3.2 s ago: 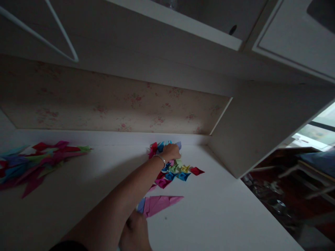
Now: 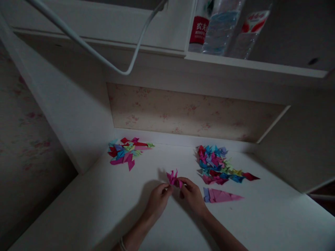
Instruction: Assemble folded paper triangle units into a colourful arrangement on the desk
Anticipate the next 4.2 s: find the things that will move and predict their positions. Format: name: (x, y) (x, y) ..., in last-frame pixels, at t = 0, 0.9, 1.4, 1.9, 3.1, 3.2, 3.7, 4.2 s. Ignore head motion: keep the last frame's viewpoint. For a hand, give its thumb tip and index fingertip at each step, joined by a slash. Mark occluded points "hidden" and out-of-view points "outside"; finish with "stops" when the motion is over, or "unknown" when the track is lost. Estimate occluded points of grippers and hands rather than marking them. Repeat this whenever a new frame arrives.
magenta folded paper piece: (173, 179) (178, 192) (179, 194) (180, 193) (237, 153) (234, 153) (229, 154) (229, 153)
left hand: (172, 185)/(174, 189) (176, 194)/(179, 198) (179, 195)/(182, 196) (179, 195)/(182, 196) (174, 189)/(173, 196) (174, 188)/(173, 196) (173, 189)/(172, 198) (174, 189)/(174, 195)
right hand: (180, 183)/(175, 180) (185, 193)/(179, 189) (182, 195)/(177, 198) (184, 194)/(178, 196) (240, 153)/(239, 154) (238, 154)/(236, 154) (232, 153)/(230, 153) (243, 154)/(240, 151)

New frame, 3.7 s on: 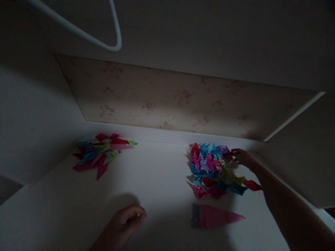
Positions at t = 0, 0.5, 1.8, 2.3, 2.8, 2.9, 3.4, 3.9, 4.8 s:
light green folded paper piece: (132, 143) (132, 143) (132, 143) (135, 148) (139, 153) (140, 155) (162, 219) (163, 221) (160, 225)
left hand: (145, 214)/(145, 223) (145, 216)/(146, 222) (128, 161)/(131, 164) unknown
right hand: (233, 154)/(230, 153) (248, 158)/(244, 153) (157, 232)/(159, 250) (160, 226)/(159, 246) (162, 226)/(161, 245) (164, 227)/(161, 240) (169, 233)/(163, 219) (174, 231)/(169, 225) (170, 226)/(168, 221)

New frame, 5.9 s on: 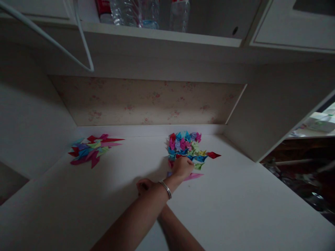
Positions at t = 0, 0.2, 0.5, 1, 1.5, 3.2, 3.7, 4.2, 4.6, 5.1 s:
long pink paper triangle: (110, 144) (110, 144) (110, 144) (110, 144) (110, 144) (109, 150) (122, 168) (117, 179) (120, 181) (121, 183)
right hand: (139, 186)/(136, 187) (138, 187)/(135, 188) (139, 189)/(135, 189) (139, 190)/(136, 190) (141, 187)/(136, 191) (121, 152)/(119, 152) (132, 179)/(130, 177) (140, 185)/(130, 185) (138, 184)/(135, 176) (132, 183)/(131, 187)

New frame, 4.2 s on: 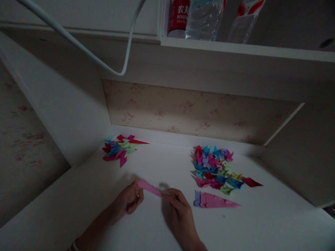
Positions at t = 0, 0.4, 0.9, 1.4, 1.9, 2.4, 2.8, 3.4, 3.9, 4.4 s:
long pink paper triangle: (150, 188) (152, 190) (153, 193) (156, 193) (157, 191) (159, 192) (160, 192) (158, 199) (156, 198) (161, 197)
left hand: (138, 179)/(143, 197) (148, 192)/(147, 194) (150, 193)/(150, 197) (150, 192)/(150, 200) (150, 190)/(149, 198) (151, 191)/(149, 198) (151, 192)/(148, 197) (154, 199)/(155, 198) (152, 199)/(153, 195) (151, 192)/(152, 190)
right hand: (171, 201)/(161, 197) (170, 199)/(166, 188) (164, 196)/(161, 200) (166, 195)/(162, 197) (168, 194)/(166, 191) (171, 191)/(171, 192) (173, 191)/(173, 189) (170, 194)/(171, 195) (172, 191)/(173, 195) (181, 193)/(181, 197)

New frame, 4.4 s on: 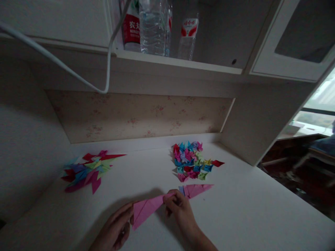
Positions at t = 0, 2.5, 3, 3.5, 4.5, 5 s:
long pink paper triangle: (147, 208) (201, 189) stops
light green folded paper piece: (103, 169) (103, 169) (103, 169) (108, 168) (153, 203) (151, 207)
right hand: (165, 196)/(167, 200) (148, 214)/(146, 220) (152, 217)/(147, 221) (149, 210)/(147, 211) (161, 194)/(157, 190) (160, 195)/(158, 197)

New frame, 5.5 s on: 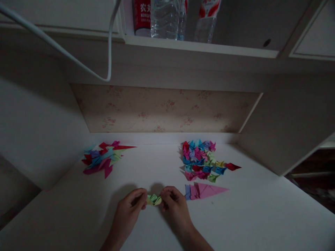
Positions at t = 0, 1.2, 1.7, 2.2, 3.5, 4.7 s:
light green folded paper piece: (154, 200) (244, 179) (238, 177) (232, 174) stops
left hand: (147, 194)/(148, 192) (149, 189)/(149, 190) (149, 188)/(149, 192) (148, 189)/(150, 191) (123, 172)/(126, 175) (101, 150)/(100, 154)
right hand: (162, 191)/(162, 194) (252, 179)/(252, 181) unknown

